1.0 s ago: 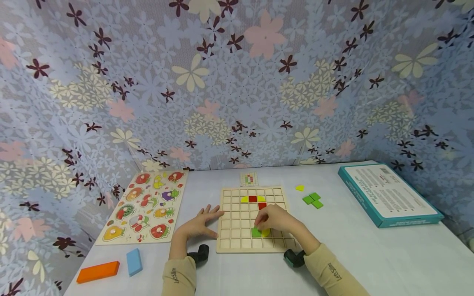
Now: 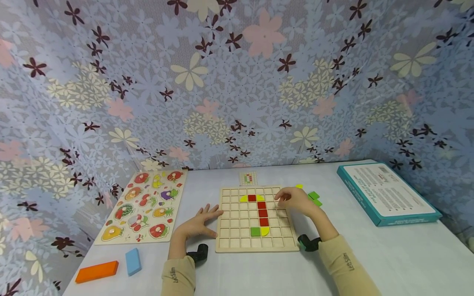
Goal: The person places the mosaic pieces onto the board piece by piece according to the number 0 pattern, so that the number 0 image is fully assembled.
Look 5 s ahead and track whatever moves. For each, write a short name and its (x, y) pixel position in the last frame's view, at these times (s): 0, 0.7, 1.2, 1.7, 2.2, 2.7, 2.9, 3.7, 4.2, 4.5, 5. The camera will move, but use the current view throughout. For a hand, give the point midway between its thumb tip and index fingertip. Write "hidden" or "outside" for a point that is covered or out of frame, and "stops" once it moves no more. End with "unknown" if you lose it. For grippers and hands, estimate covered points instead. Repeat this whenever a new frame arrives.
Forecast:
yellow quarter-circle mosaic piece: (299, 186) (299, 186) (299, 186) (298, 188) (298, 188) (293, 190) (287, 192) (277, 198) (272, 201) (268, 204) (261, 210)
right hand: (282, 201) (298, 187) (301, 186) (303, 187) (303, 186) (297, 187) (291, 189) (280, 195) (276, 198) (272, 201) (265, 207)

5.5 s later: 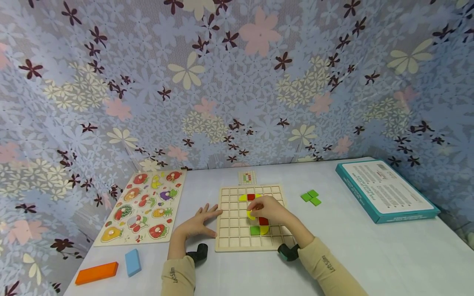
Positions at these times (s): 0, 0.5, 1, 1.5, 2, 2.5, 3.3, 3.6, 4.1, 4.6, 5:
yellow quarter-circle mosaic piece: (251, 215) (245, 225) (245, 231) stops
green square mosaic piece: (306, 197) (306, 197) (306, 197) (306, 197) (306, 197) (306, 197) (306, 197) (305, 199) (305, 199) (302, 198) (294, 195)
right hand: (254, 212) (249, 221) (251, 228) (256, 220) (274, 202) (288, 195) (309, 197) (311, 199) (309, 199) (306, 196) (299, 192)

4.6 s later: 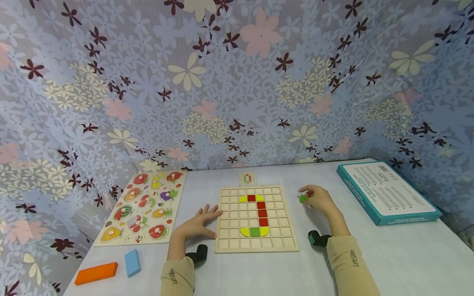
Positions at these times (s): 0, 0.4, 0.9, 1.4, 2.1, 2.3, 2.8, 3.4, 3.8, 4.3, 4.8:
green square mosaic piece: (303, 199) (294, 196) (285, 194) (270, 193) (258, 198) (251, 198) (245, 202) (243, 206) stops
right hand: (306, 198) (299, 193) (289, 191) (274, 190) (263, 193) (258, 194) (252, 198) (250, 202) (250, 203) (252, 200) (262, 196)

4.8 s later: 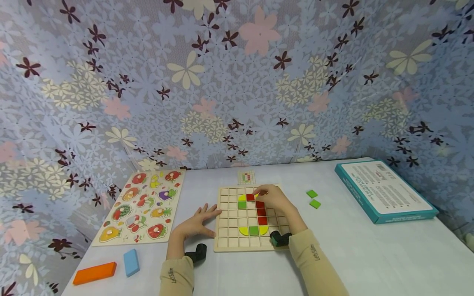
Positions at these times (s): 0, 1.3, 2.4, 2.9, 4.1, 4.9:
green square mosaic piece: (312, 194) hidden (309, 195) (307, 196) (289, 189) (275, 193)
right hand: (261, 195) (299, 189) (312, 196) (311, 195) (295, 186) (280, 189)

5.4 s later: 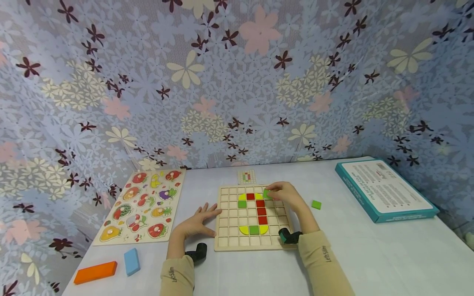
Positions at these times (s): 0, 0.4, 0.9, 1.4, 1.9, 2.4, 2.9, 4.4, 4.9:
green square mosaic piece: (267, 194) (259, 198) (249, 202) (243, 210) stops
right hand: (272, 190) (264, 193) (255, 197) (249, 204) (250, 209) (251, 207) (258, 200) (293, 192) (304, 194)

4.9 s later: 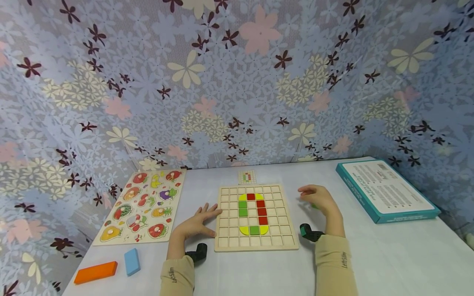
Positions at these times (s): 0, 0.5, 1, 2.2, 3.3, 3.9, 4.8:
green square mosaic piece: (315, 206) (315, 206) (315, 204) (305, 198) (283, 197) (269, 198) (244, 216)
right hand: (305, 194) (314, 198) (320, 203) (312, 196) (289, 193) (276, 194) (251, 212)

